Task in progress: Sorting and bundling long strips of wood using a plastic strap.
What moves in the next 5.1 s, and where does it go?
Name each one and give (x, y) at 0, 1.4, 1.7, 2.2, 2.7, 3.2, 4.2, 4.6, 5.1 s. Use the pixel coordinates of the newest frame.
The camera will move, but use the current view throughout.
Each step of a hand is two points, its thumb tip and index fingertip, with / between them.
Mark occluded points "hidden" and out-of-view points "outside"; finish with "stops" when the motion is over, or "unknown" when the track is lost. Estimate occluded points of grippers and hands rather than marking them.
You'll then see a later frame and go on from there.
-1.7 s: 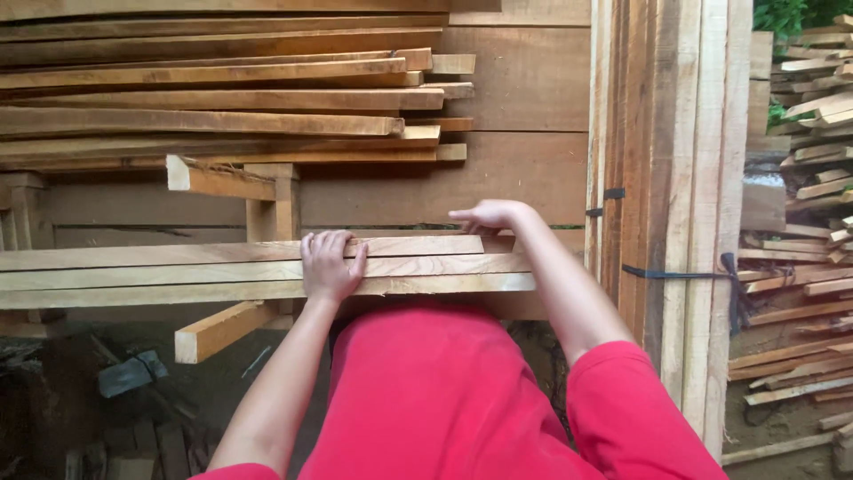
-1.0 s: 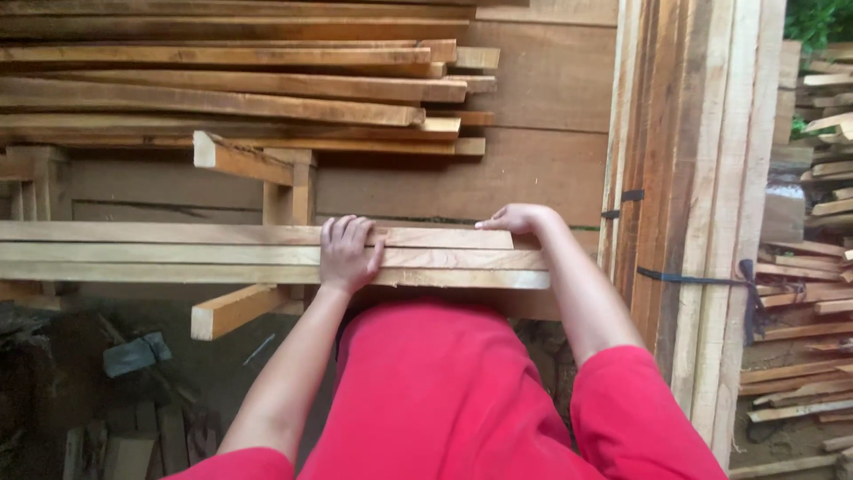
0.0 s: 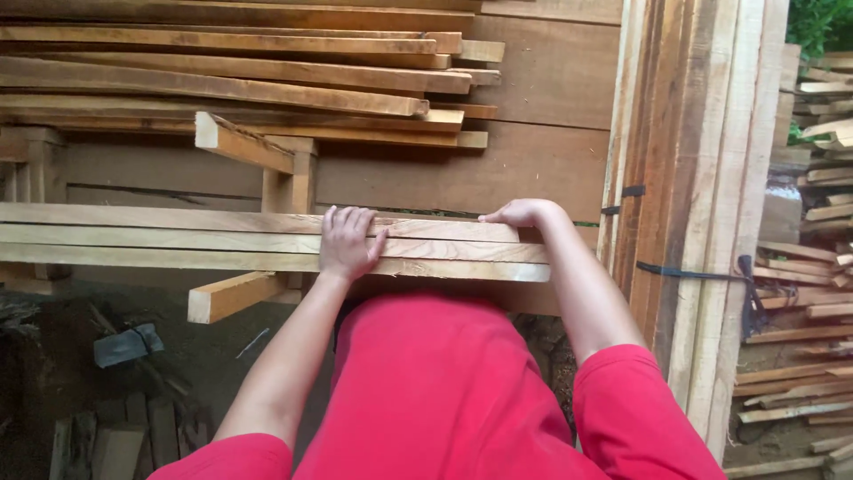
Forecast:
left hand: (384, 231)/(376, 212) (378, 228)/(366, 217) (381, 231)/(371, 216) (382, 233)/(366, 216) (382, 232)/(364, 216) (383, 228)/(369, 214) (387, 233)/(373, 214) (392, 229)/(377, 209) (402, 230)/(386, 215)
right hand: (480, 225)/(494, 227) (481, 224)/(486, 230) (496, 227)/(498, 230) (523, 232)/(526, 235) (501, 211)/(521, 207) (512, 221)/(517, 235) (505, 216)/(509, 229) (509, 210)/(510, 220) (531, 208)/(528, 226)

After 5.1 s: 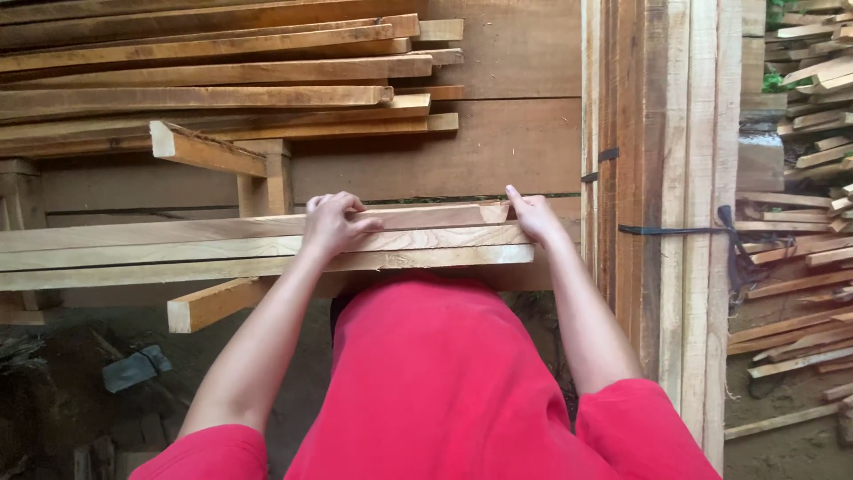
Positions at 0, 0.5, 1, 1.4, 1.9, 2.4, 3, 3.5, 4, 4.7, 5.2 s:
left hand: (379, 227)/(362, 213) (401, 223)/(388, 217) (396, 213)/(382, 206) (356, 213)/(338, 213) (353, 215)/(340, 213) (355, 211)/(340, 216) (355, 213)/(338, 218) (355, 209)/(341, 217) stops
right hand: (508, 193)/(508, 211) (497, 200)/(498, 213) (494, 198)/(501, 218) (482, 201)/(496, 218) (536, 205)/(535, 215) (532, 204)/(529, 223) (531, 216)/(523, 233) (532, 221)/(525, 232) (518, 223)/(514, 232) (515, 207)/(521, 221) (485, 249)/(492, 222)

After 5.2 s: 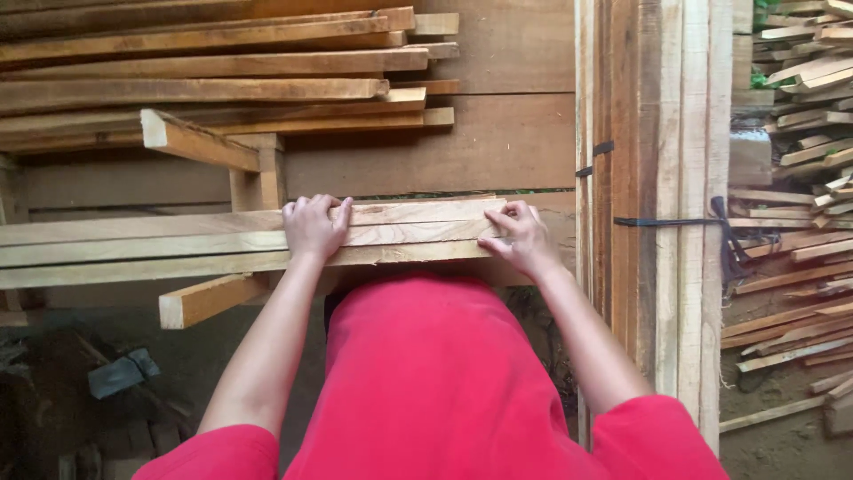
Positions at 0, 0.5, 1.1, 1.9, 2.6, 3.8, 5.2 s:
right hand: (481, 242)/(487, 214) (484, 243)/(491, 217) (503, 235)/(509, 220) (535, 189)/(494, 209) (535, 205)/(503, 218) (470, 265)/(473, 251) (502, 266)/(503, 256)

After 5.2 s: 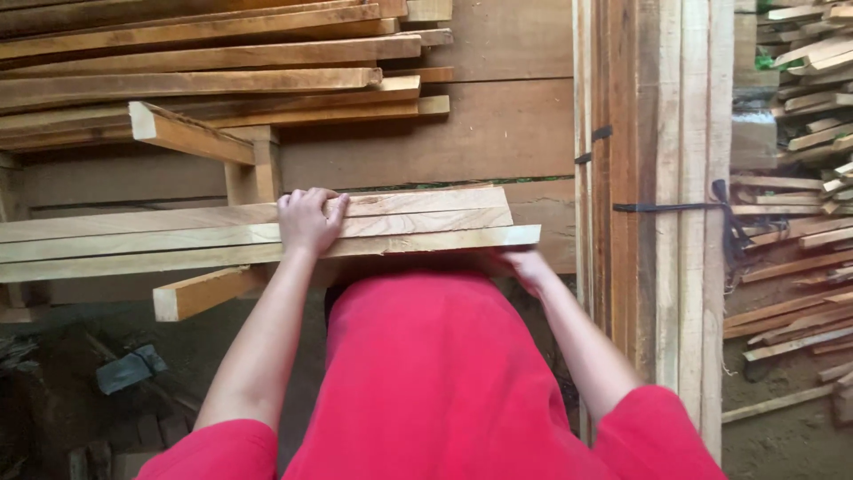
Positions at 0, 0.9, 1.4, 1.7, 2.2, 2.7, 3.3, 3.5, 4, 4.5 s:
right hand: (503, 257)/(504, 246) (475, 260)/(482, 235) (503, 256)/(510, 224) (553, 190)/(522, 186) (511, 191)/(503, 199) (510, 186)/(501, 175) (506, 178)/(486, 175) (513, 179)/(490, 177) (513, 172)/(491, 172) (516, 170)/(493, 168)

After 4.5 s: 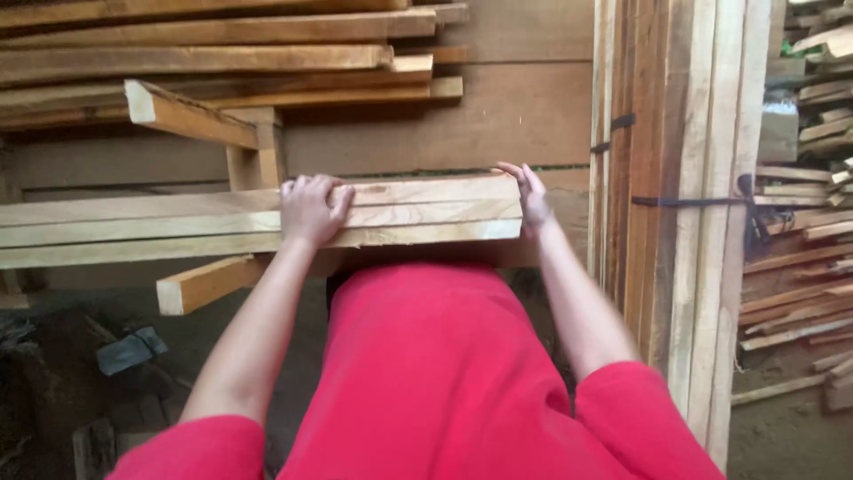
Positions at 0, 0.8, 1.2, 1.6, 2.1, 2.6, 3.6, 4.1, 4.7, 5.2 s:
bundle of long pale wood strips: (259, 221) (256, 218) (240, 225) (193, 236) (130, 220) (51, 204) (80, 225) (90, 228) (128, 230) (123, 227)
left hand: (349, 193)/(342, 187) (349, 189)/(342, 188) (340, 187)/(331, 181) (253, 179)/(253, 177) (150, 204)/(140, 192) (64, 238)/(87, 252) (67, 224)/(114, 222) (70, 230)/(123, 227) (64, 241)/(123, 249) (31, 225)/(81, 227)
right hand: (523, 166)/(500, 162) (496, 165)/(487, 165) (369, 175)/(370, 163) (276, 220)/(299, 195) (240, 214)/(263, 184) (24, 173)/(97, 170) (93, 227)/(146, 206) (71, 227)/(124, 205) (200, 239)/(204, 246) (211, 217)/(229, 217)

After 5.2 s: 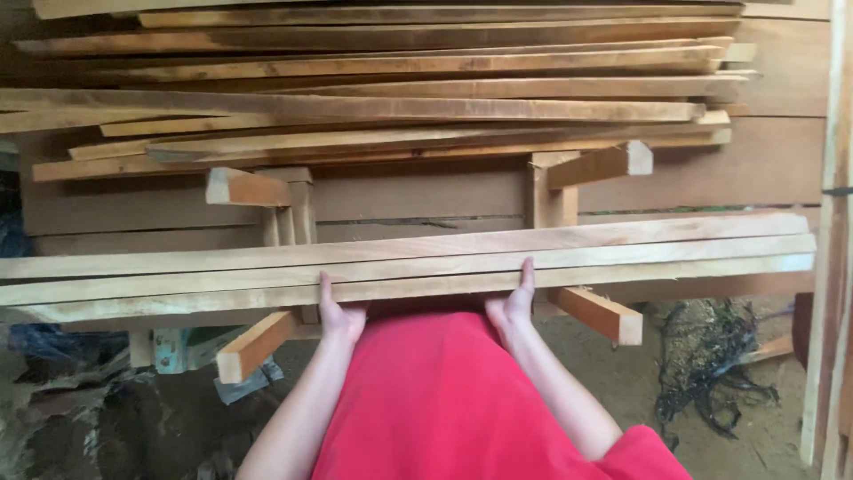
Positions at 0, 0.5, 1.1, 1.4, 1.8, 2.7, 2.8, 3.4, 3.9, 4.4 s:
bundle of long pale wood strips: (411, 268) (406, 236) (400, 232) (396, 228) (398, 227) (388, 225) (394, 224) (389, 227) (394, 228) (386, 224)
left hand: (320, 268)/(336, 267) (317, 240)/(327, 240) (293, 238)/(311, 242) (289, 227)/(308, 243) (339, 218)/(351, 226) (339, 221)/(354, 227) (343, 221)/(355, 228) (352, 223)/(367, 225) (350, 220)/(367, 228) (385, 255)/(388, 261)
right hand: (532, 258)/(509, 257) (530, 225)/(514, 225) (424, 265)/(405, 196) (424, 260)/(406, 194) (419, 261)/(417, 194) (397, 217)/(416, 208) (395, 217)/(416, 208) (399, 223)/(418, 209) (392, 222)/(405, 188) (434, 267)/(448, 177)

